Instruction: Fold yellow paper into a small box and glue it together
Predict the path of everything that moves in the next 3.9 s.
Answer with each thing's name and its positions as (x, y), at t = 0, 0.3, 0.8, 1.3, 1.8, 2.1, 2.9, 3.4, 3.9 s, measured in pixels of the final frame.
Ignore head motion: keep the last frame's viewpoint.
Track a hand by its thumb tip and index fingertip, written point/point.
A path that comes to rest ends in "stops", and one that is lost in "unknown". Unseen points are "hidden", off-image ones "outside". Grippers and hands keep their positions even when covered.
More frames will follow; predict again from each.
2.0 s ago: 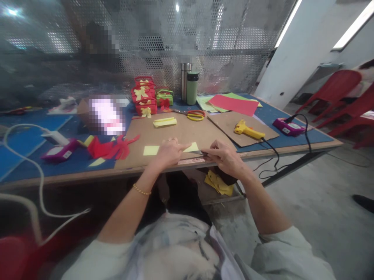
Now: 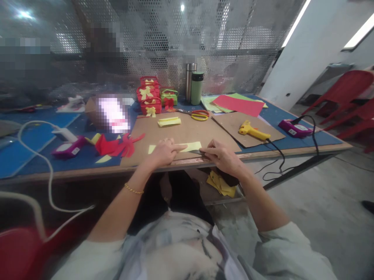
right hand: (205, 153)/(197, 151) (204, 154)/(196, 153) (200, 154)/(193, 152) (202, 153)/(193, 152) (199, 153)/(191, 152) (199, 154)/(192, 153) (199, 151)/(191, 152) (197, 152)/(190, 152) (196, 154)/(190, 155)

